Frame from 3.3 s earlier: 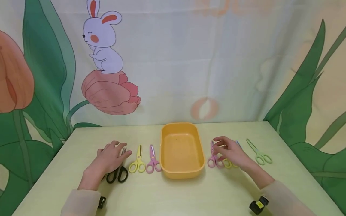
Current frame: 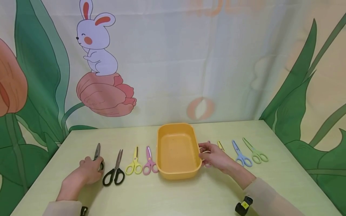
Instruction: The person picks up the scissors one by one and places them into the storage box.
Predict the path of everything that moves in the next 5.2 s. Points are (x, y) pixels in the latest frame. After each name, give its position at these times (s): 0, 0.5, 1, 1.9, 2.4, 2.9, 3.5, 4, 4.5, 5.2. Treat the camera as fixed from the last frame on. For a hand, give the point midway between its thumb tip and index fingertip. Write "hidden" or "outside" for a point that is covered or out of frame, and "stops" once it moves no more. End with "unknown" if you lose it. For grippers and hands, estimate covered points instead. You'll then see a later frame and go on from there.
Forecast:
black-handled scissors: hidden (99, 149) (110, 139) (140, 134) (157, 134) (170, 137) (179, 145) (185, 148) (186, 150) (186, 153)

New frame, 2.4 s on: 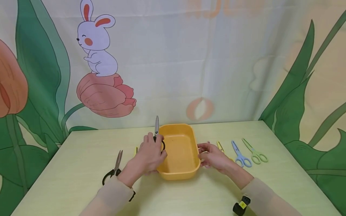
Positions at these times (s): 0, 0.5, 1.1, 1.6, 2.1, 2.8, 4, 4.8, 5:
black-handled scissors: (157, 134) (169, 137) (179, 145) (185, 148) (186, 151) (185, 154) stops
left hand: (160, 140) (171, 143) (180, 147) (185, 150) (187, 153) (187, 148) (162, 137) (144, 142) (139, 145)

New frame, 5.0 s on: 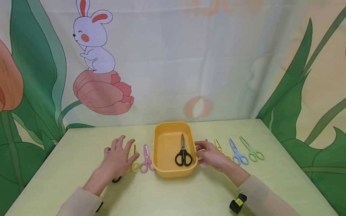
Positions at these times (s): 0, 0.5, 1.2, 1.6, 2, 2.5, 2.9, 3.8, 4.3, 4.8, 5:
black-handled scissors: (115, 173) (115, 173) (114, 164) (113, 160) (112, 159) (112, 158) (110, 156) (130, 138) (148, 134) (165, 133) (167, 135)
left hand: (137, 143) (130, 152) (125, 162) (124, 159) (123, 159) (121, 160) (119, 158) (138, 141) (153, 139) (167, 140) (170, 141)

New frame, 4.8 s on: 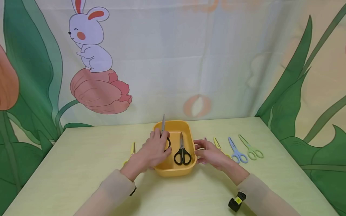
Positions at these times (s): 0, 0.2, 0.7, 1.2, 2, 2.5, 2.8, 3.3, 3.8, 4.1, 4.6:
black-handled scissors: (163, 133) (166, 134) (168, 145) (166, 150) (166, 150) (166, 153) stops
left hand: (166, 139) (169, 140) (170, 147) (169, 151) (171, 150) (170, 143) (166, 139) (155, 134) (142, 148) (138, 155) (135, 155)

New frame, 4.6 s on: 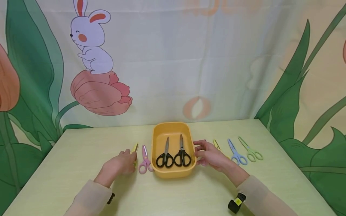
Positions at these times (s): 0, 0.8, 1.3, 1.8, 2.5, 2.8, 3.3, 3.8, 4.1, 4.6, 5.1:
yellow scissors: (133, 156) (130, 152) (130, 151) (131, 141) (144, 134) (154, 133) (164, 136) (166, 145) (167, 148) (166, 150) hidden
left hand: (135, 157) (135, 153) (136, 153) (137, 144) (149, 139) (158, 141) (166, 144) (169, 150) (169, 152) (169, 154) (167, 142)

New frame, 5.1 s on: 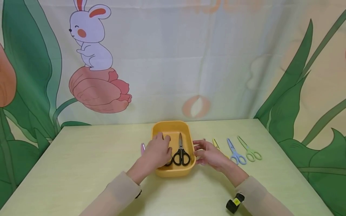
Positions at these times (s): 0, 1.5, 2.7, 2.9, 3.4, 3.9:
pink scissors: (144, 152) (142, 155) (138, 150) (138, 150) (137, 147) (136, 140)
left hand: (166, 141) (142, 150) (143, 152) (143, 152) (143, 149) (142, 143)

